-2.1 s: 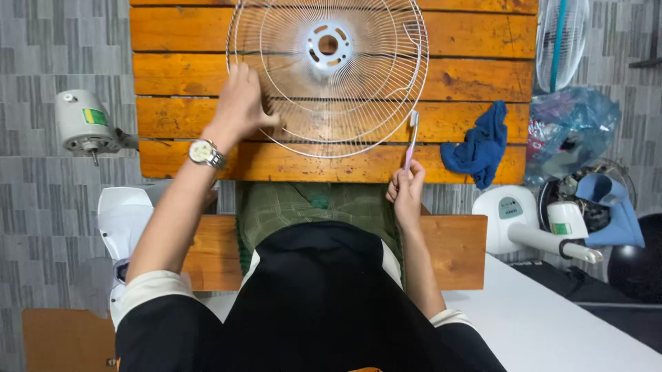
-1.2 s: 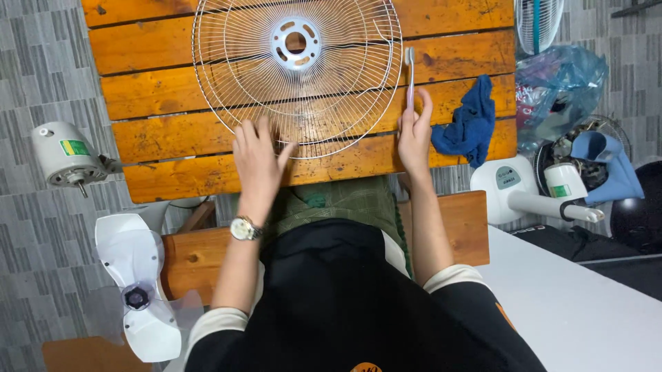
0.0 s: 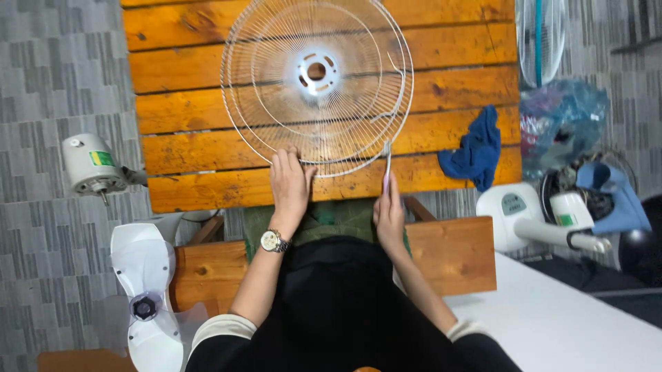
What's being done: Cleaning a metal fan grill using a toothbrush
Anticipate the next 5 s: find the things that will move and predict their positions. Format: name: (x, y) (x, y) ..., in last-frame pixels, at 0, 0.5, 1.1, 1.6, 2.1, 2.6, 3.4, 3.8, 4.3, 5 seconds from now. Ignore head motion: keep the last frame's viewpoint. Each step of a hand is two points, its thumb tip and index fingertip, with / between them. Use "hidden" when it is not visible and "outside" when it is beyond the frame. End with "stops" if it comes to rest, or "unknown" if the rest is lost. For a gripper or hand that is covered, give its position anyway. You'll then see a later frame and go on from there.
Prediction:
white metal fan grill: (317, 77) (317, 79) (318, 77) (310, 90) (296, 109) (292, 108) (293, 113) (310, 94) stops
pink and white toothbrush: (388, 173) (414, 116) (430, 157) (420, 152) (393, 100) (398, 129) (385, 86) (395, 140) (411, 87) (404, 116)
left hand: (318, 170)/(297, 155) (321, 170)/(300, 145) (398, 99)/(392, 100) (384, 128)/(381, 125) (352, 166)/(351, 163) (351, 164)/(351, 164) (366, 144)/(359, 153) (369, 147)/(362, 149) stops
right hand: (385, 195)/(390, 174) (414, 134)/(421, 114) (429, 179)/(434, 159) (420, 174)/(421, 158) (396, 123)/(395, 102) (405, 155)/(403, 134) (390, 104)/(391, 81) (395, 168)/(396, 140) (416, 116)/(416, 90) (406, 141)/(409, 118)

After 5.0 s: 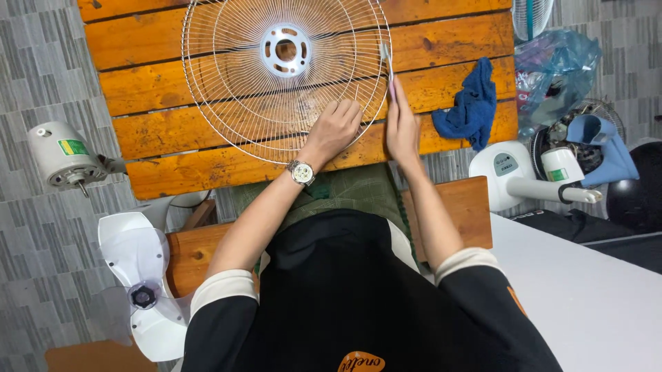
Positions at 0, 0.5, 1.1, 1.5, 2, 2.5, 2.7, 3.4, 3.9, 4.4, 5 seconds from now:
pink and white toothbrush: (391, 77) (383, 117) (369, 61) (365, 87) (369, 81) (372, 38) (378, 80) (391, 60) (388, 96) (392, 110) (393, 48)
right hand: (394, 105)/(396, 79) (384, 146)/(385, 120) (375, 93)/(366, 63) (374, 117)/(365, 89) (378, 115)/(371, 88) (378, 68)/(371, 40) (382, 116)/(378, 85) (392, 87)/(399, 61) (388, 123)/(389, 94) (391, 131)/(393, 106) (395, 64)/(397, 41)

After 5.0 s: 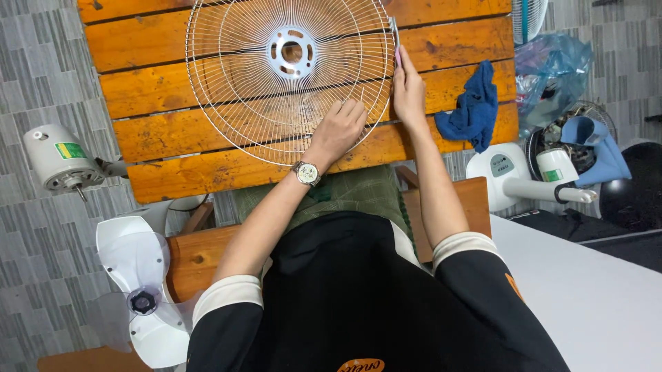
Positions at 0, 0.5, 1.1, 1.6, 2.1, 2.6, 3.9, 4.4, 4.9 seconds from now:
white metal fan grill: (291, 60) (289, 58) (282, 56) (282, 55) (316, 57) (310, 48) (286, 40) (259, 52) (259, 54)
pink and white toothbrush: (397, 52) (392, 135) (387, 36) (388, 120) (427, 110) (411, 114) (378, 126) (379, 79) (365, 62)
left hand: (360, 113)/(356, 119) (361, 115)/(357, 117) (357, 106)/(354, 110) (360, 106)/(355, 110) (356, 137)/(354, 134) (309, 133)/(305, 134) (314, 126)/(310, 133) (306, 130)/(301, 135) (306, 131)/(301, 138)
right hand: (399, 67)/(401, 45) (394, 155)/(393, 129) (392, 55)/(386, 28) (392, 149)/(389, 122) (428, 137)/(429, 107) (417, 137)/(416, 111) (373, 150)/(382, 122) (377, 107)/(382, 78) (367, 89)/(366, 61)

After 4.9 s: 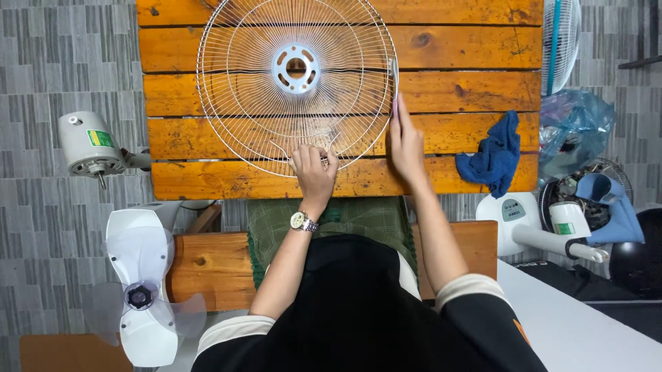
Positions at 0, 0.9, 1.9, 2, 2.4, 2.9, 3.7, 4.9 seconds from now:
white metal fan grill: (297, 75) (307, 84) stops
pink and white toothbrush: (396, 96) (404, 112) (400, 174) (423, 149) (431, 66) (418, 68) (516, 53) (349, 144)
left hand: (330, 152)/(323, 158) (323, 163)/(315, 171) (323, 155)/(314, 173) (323, 155)/(314, 173) (322, 156)/(312, 170) (323, 156)/(313, 169) (322, 157)/(311, 171) (292, 123)/(302, 128)
right hand: (395, 122)/(397, 95) (402, 141)/(404, 113) (399, 195)/(403, 173) (421, 173)/(427, 152) (436, 88)/(429, 59) (430, 88)/(424, 67) (523, 71)/(519, 74) (361, 163)/(356, 148)

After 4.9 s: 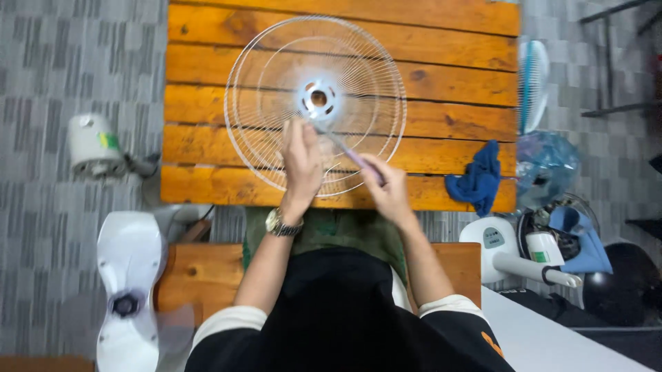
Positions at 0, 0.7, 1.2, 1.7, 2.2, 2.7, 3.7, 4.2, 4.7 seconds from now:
white metal fan grill: (316, 104) (316, 104) (316, 104) (316, 104) (316, 104) (317, 106) (327, 79) (209, 182) (88, 287)
pink and white toothbrush: (353, 155) (385, 164) (421, 162) (421, 164) (407, 104) (402, 163) (446, 196) (426, 200) (417, 193)
left hand: (308, 129)/(314, 135) (149, 45)/(156, 52) (69, 56)/(61, 41) (296, 155)/(294, 145) (321, 189)/(320, 184) (324, 187)/(320, 179) (334, 82)/(324, 94) unknown
right hand: (363, 172)/(359, 159) (394, 185)/(390, 173) (429, 190)/(422, 183) (425, 190)/(418, 185) (412, 131)/(410, 109) (407, 188)/(409, 165) (447, 221)/(450, 203) (429, 220)/(431, 202) (423, 213)/(425, 196)

